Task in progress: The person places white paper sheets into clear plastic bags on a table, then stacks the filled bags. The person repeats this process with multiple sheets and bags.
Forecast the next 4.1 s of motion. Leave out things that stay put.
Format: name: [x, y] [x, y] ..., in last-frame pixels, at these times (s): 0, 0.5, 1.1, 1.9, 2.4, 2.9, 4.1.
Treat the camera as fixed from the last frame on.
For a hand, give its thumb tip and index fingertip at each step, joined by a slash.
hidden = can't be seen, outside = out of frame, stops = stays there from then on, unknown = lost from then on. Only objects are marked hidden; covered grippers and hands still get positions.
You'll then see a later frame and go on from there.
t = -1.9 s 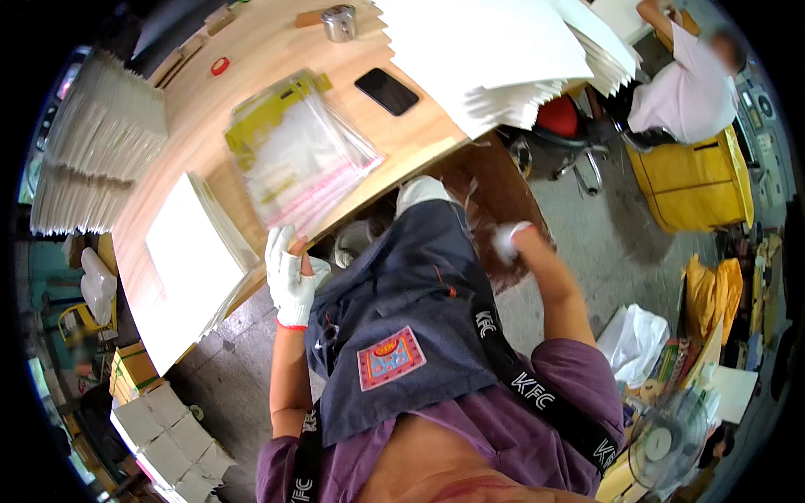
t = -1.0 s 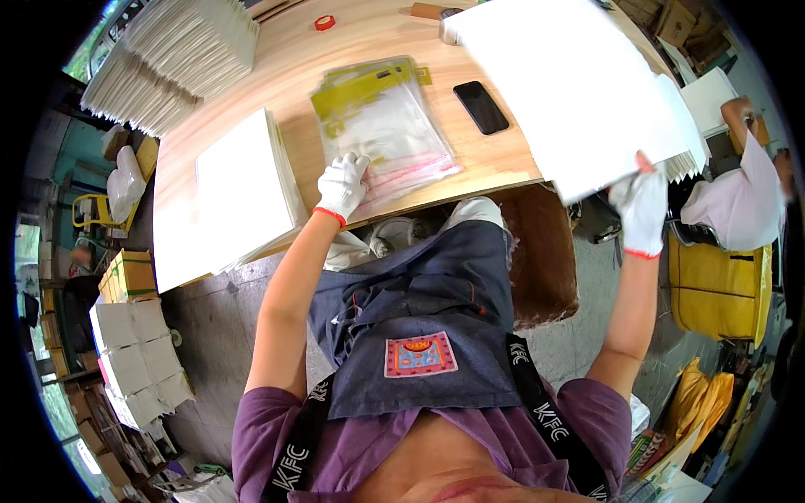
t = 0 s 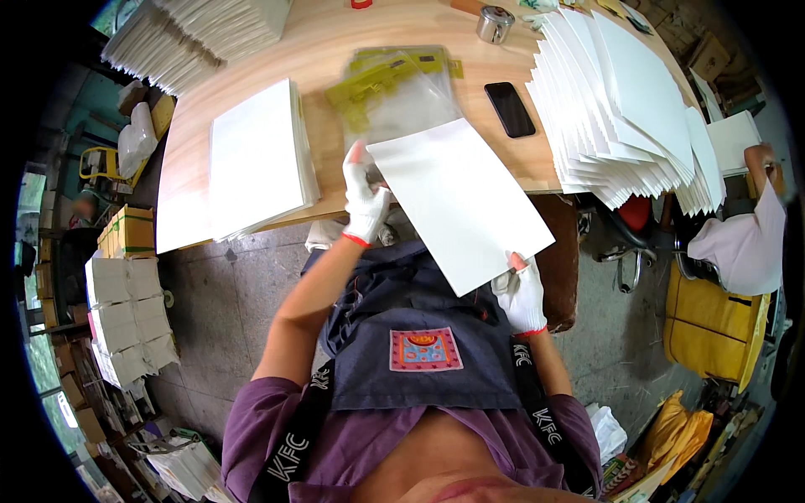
white paper sheet: [460, 201] [439, 196] [415, 143] [416, 152] [412, 159] [355, 143] [256, 156]
clear plastic bag with yellow header: [396, 119] [407, 150] [409, 138] [413, 146] [412, 155] [353, 143] [256, 156]
left hand: [382, 174]/[373, 144] [436, 222]/[438, 206] [382, 220]/[387, 220] [371, 234]/[371, 225] [377, 228]/[372, 222] [302, 214]/[297, 199] [360, 201]/[364, 187]
right hand: [515, 253]/[511, 242] [481, 248]/[472, 241] [399, 231]/[401, 223] [546, 295]/[548, 289] [472, 209]/[481, 210] [426, 197]/[421, 201] [642, 134]/[645, 119]

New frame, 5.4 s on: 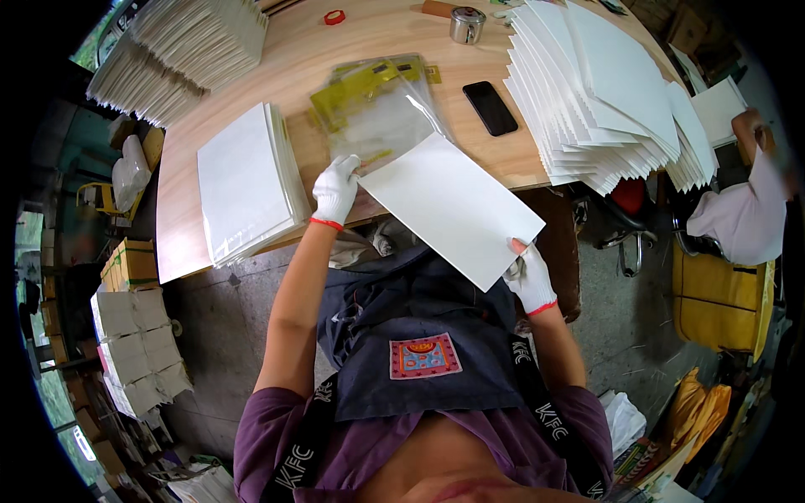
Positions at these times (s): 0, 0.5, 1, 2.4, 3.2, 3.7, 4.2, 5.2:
white paper sheet: [452, 209] [442, 203] [421, 179] [397, 156] [393, 156] [392, 155] [391, 159] [389, 164]
clear plastic bag with yellow header: [380, 123] [375, 131] [407, 159] [392, 151] [388, 151] [388, 150] [387, 154] [386, 158]
left hand: [352, 175]/[361, 165] [371, 184]/[351, 163] [424, 234]/[429, 226] [389, 218]/[396, 222] [371, 231]/[377, 232] [369, 229]/[377, 233] [374, 236]/[383, 238] [367, 249]/[371, 240]
right hand: [516, 239]/[509, 226] [502, 242]/[494, 240] [469, 234]/[460, 225] [442, 235]/[441, 236] [424, 231]/[427, 230] [407, 240]/[408, 237] [402, 242]/[396, 235] [466, 236]/[462, 211]

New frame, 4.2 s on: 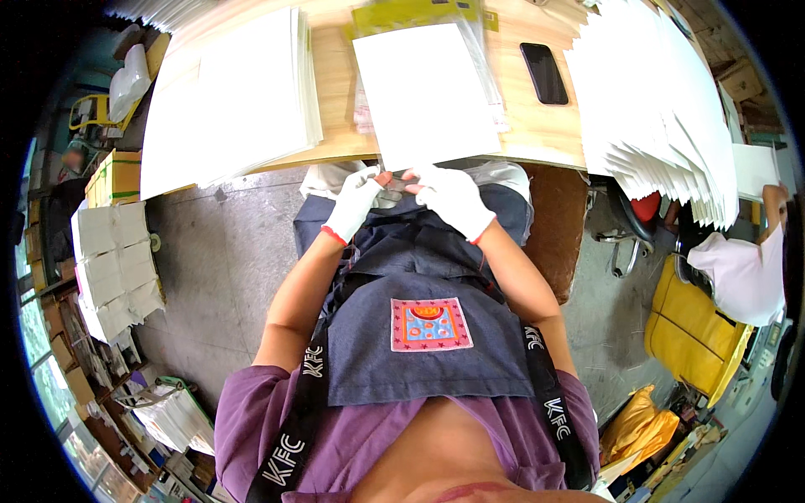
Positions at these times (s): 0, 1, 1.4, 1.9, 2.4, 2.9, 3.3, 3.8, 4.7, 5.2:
white paper sheet: [425, 96] [419, 100] [410, 113] [286, 77] [249, 93] stops
white paper sheet: [682, 86] [682, 86] [682, 86] [682, 86] [682, 86] [690, 95] [690, 132] [691, 135] [478, 155] [463, 162]
clear plastic bag with yellow header: [424, 89] [418, 93] [411, 109] [286, 77] [249, 93] stops
clear plastic bag with yellow header: hidden hidden hidden [426, 64] [426, 64] [426, 64] [426, 64] [431, 60] [422, 49] [400, 70]
left hand: [385, 175]/[394, 178] [374, 187]/[382, 179] [362, 177]/[357, 170] [220, 174]/[219, 156] [200, 189]/[192, 180] [300, 195]/[293, 179] [360, 177]/[371, 160] [397, 123]/[405, 103] [371, 102]/[394, 85] [389, 123]/[399, 116]
right hand: [418, 189]/[413, 180] [485, 196]/[488, 169] [490, 158]/[495, 168] [370, 126]/[368, 135] [419, 114]/[417, 112] [677, 129]/[683, 116] [665, 220]/[670, 214] [700, 209]/[697, 197] [534, 215]/[529, 200] [516, 222]/[507, 211]

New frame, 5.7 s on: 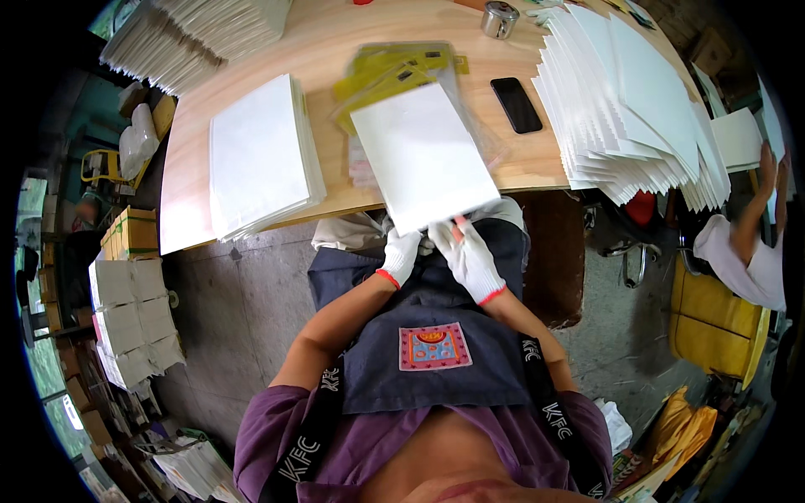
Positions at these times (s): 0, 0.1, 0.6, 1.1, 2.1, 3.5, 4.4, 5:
white paper sheet: [424, 156] [412, 141] [412, 142] [413, 153] [360, 147] [258, 154] stops
white paper sheet: [654, 91] [654, 91] [654, 91] [654, 91] [654, 91] [662, 103] [609, 135] [475, 200]
clear plastic bag with yellow header: [415, 138] [409, 135] [409, 136] [410, 148] [359, 147] [258, 154] stops
left hand: [420, 226]/[426, 222] [414, 227]/[420, 222] [383, 224]/[390, 226] [373, 235]/[374, 231] [305, 222]/[304, 208] [408, 165]/[412, 142] [374, 170]/[383, 154] [357, 167]/[370, 151]
right hand: [463, 224]/[452, 214] [453, 210]/[440, 200] [396, 229]/[398, 222] [560, 290]/[562, 284] [437, 208]/[427, 205] [652, 148]/[656, 132] [652, 211]/[644, 192] [523, 238]/[517, 230]

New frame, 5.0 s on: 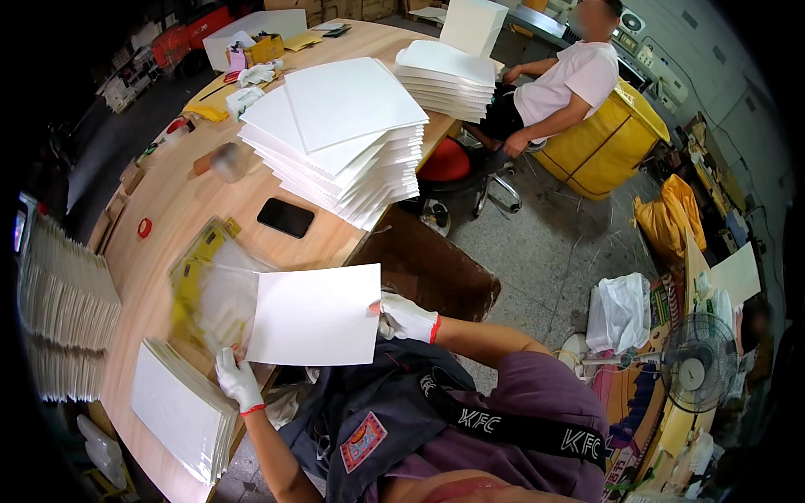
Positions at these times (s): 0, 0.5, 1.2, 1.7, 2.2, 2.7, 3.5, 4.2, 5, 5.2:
white paper sheet: [314, 316] [300, 327] [297, 343] [297, 342] [300, 339] [301, 336] [300, 338] [299, 338] [277, 321] [251, 315]
clear plastic bag with yellow header: [224, 299] [222, 305] [222, 322] [217, 318] [220, 315] [218, 320] [215, 321] [224, 318] [269, 318] [247, 317]
left hand: [236, 365]/[233, 348] [239, 365]/[219, 355] [262, 362]/[261, 346] [233, 379]/[232, 372] [233, 378]/[235, 365] [246, 371]/[248, 365] [246, 373]/[252, 355] [266, 358]/[273, 338] [316, 364]/[319, 356] [309, 364]/[312, 356]
right hand: [368, 303]/[361, 301] [355, 328]/[349, 327] [353, 338]/[341, 333] [350, 339]/[344, 337] [351, 337]/[347, 335] [360, 331]/[356, 334] [360, 329]/[353, 332] [361, 333]/[354, 336] [337, 333]/[329, 335] [317, 331]/[307, 336]

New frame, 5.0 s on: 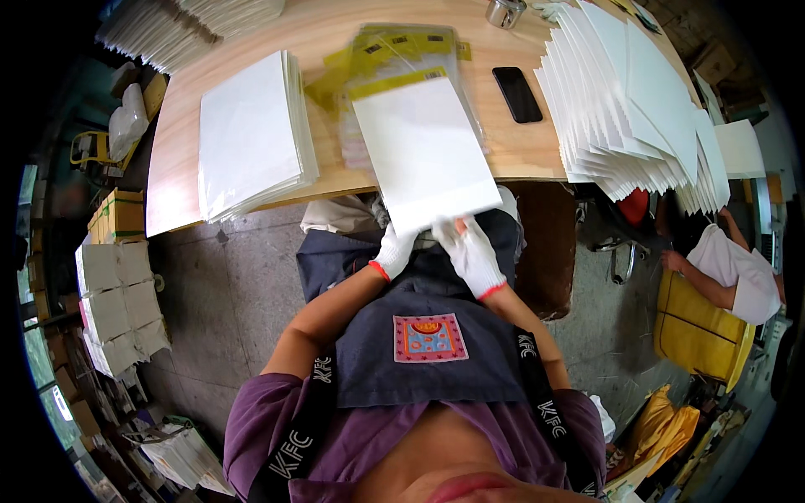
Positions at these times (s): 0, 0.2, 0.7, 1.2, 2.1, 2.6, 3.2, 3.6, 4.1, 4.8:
white paper sheet: [425, 155] [408, 127] [406, 127] [406, 136] [396, 144] [247, 140] [249, 151] [249, 134] stops
white paper sheet: [662, 94] [662, 94] [662, 94] [662, 94] [662, 94] [662, 94] [662, 94] [662, 94] [651, 87] [656, 115]
clear plastic bag with yellow header: [421, 145] [406, 124] [405, 122] [405, 130] [396, 141] [247, 140] [249, 151] [249, 134] stops
left hand: [412, 217]/[419, 213] [410, 212]/[417, 208] [370, 208]/[378, 210] [360, 219]/[362, 217] [352, 200]/[350, 195] [211, 196]/[198, 182] [222, 196]/[209, 181] [215, 200]/[206, 183] [222, 201]/[203, 182] [393, 157]/[396, 133]
right hand: [463, 216]/[452, 210] [449, 197]/[434, 191] [384, 213]/[387, 207] [551, 276]/[560, 273] [467, 191]/[464, 198] [307, 171]/[317, 181] [410, 227]/[412, 233] [596, 223]/[599, 232] [630, 97]/[635, 85] [673, 187]/[639, 177]

